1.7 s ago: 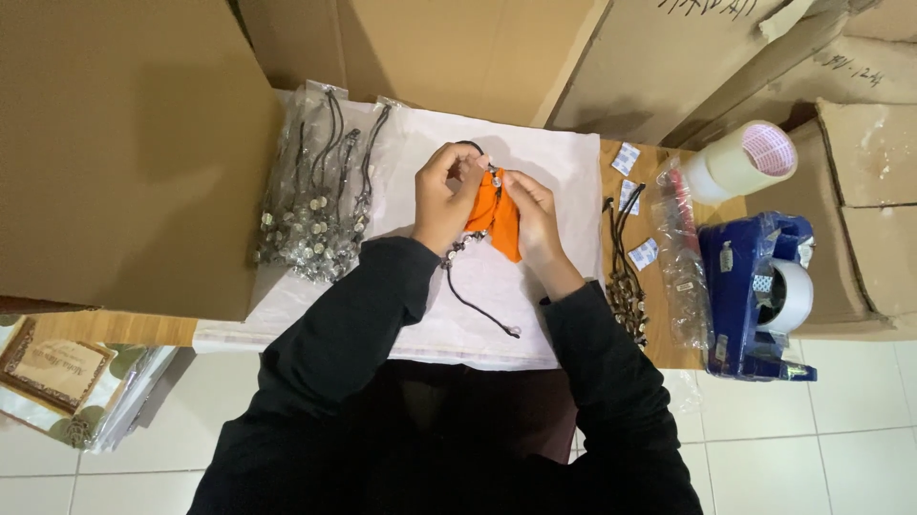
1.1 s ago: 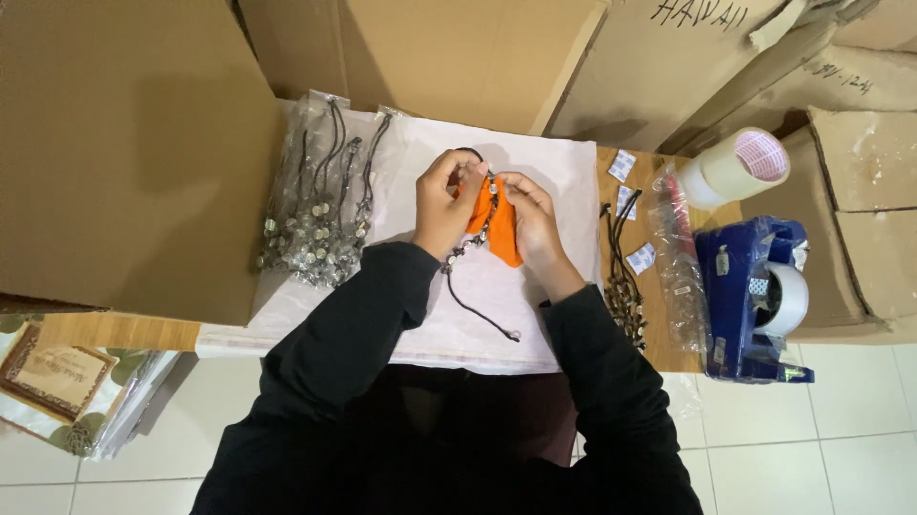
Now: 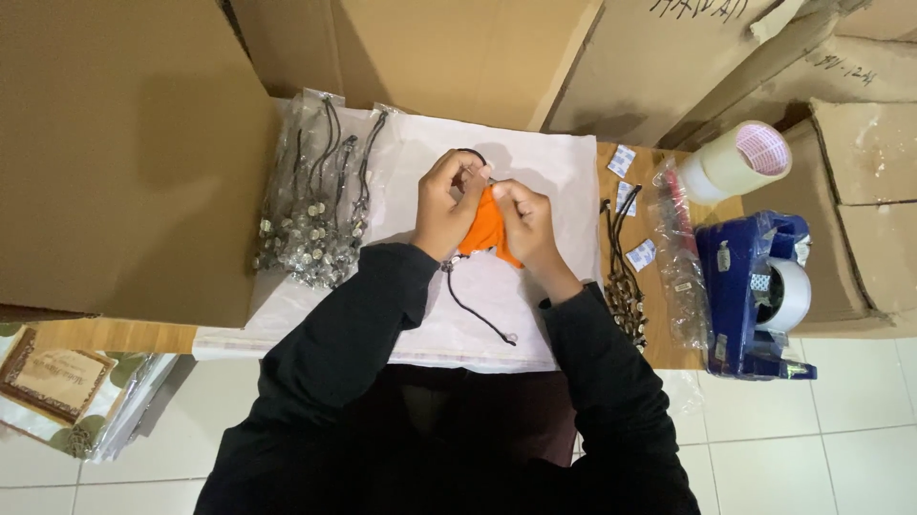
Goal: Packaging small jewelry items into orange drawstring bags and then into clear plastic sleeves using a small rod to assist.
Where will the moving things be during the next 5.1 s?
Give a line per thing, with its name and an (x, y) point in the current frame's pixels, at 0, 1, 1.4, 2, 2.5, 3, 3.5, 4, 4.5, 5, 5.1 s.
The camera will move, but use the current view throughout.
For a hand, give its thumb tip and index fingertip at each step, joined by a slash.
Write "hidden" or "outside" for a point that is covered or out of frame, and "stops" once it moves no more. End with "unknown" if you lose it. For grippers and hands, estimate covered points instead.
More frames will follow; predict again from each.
right hand: (498, 186)/(488, 209) (499, 180)/(488, 177) (492, 184)/(482, 185) (505, 183)/(484, 181) (493, 187)/(482, 196) (494, 188)/(485, 197) (495, 188)/(480, 189) (499, 187)/(487, 197) stops

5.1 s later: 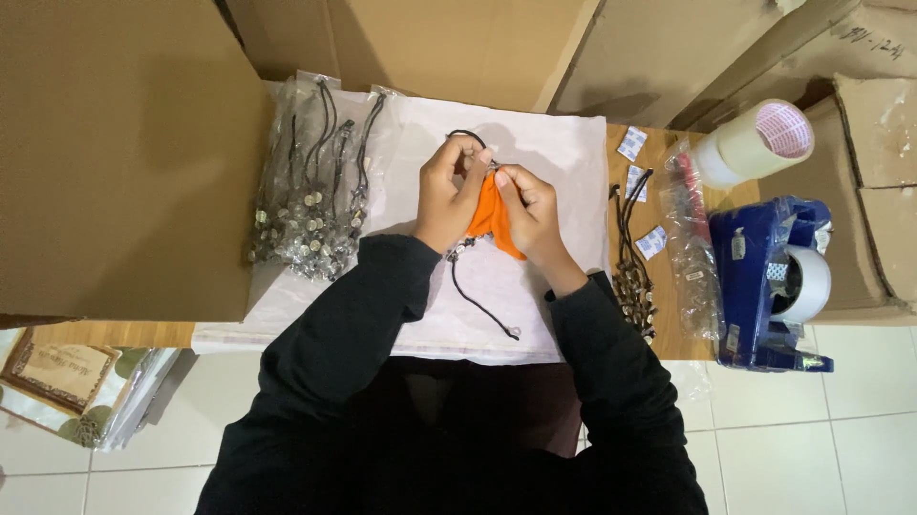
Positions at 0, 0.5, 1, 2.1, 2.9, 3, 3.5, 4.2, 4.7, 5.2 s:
right hand: (501, 170)/(489, 189) (512, 167)/(492, 170) (503, 167)/(485, 172) (508, 167)/(493, 177) (518, 170)/(508, 175) (511, 172)/(505, 177) (516, 172)/(524, 184) (507, 174)/(516, 182) (520, 167)/(512, 175) (495, 182)/(515, 185)

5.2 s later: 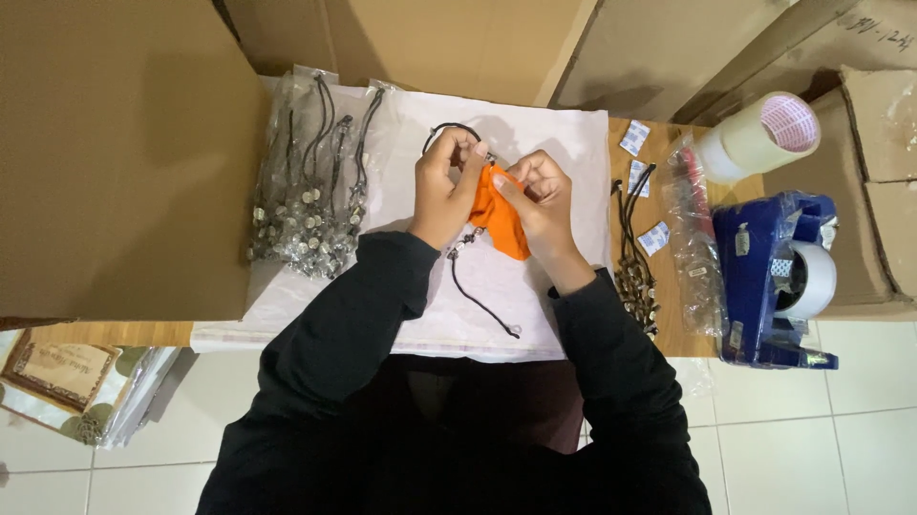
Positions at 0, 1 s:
right hand: (494, 177)/(515, 181) (487, 182)/(491, 185)

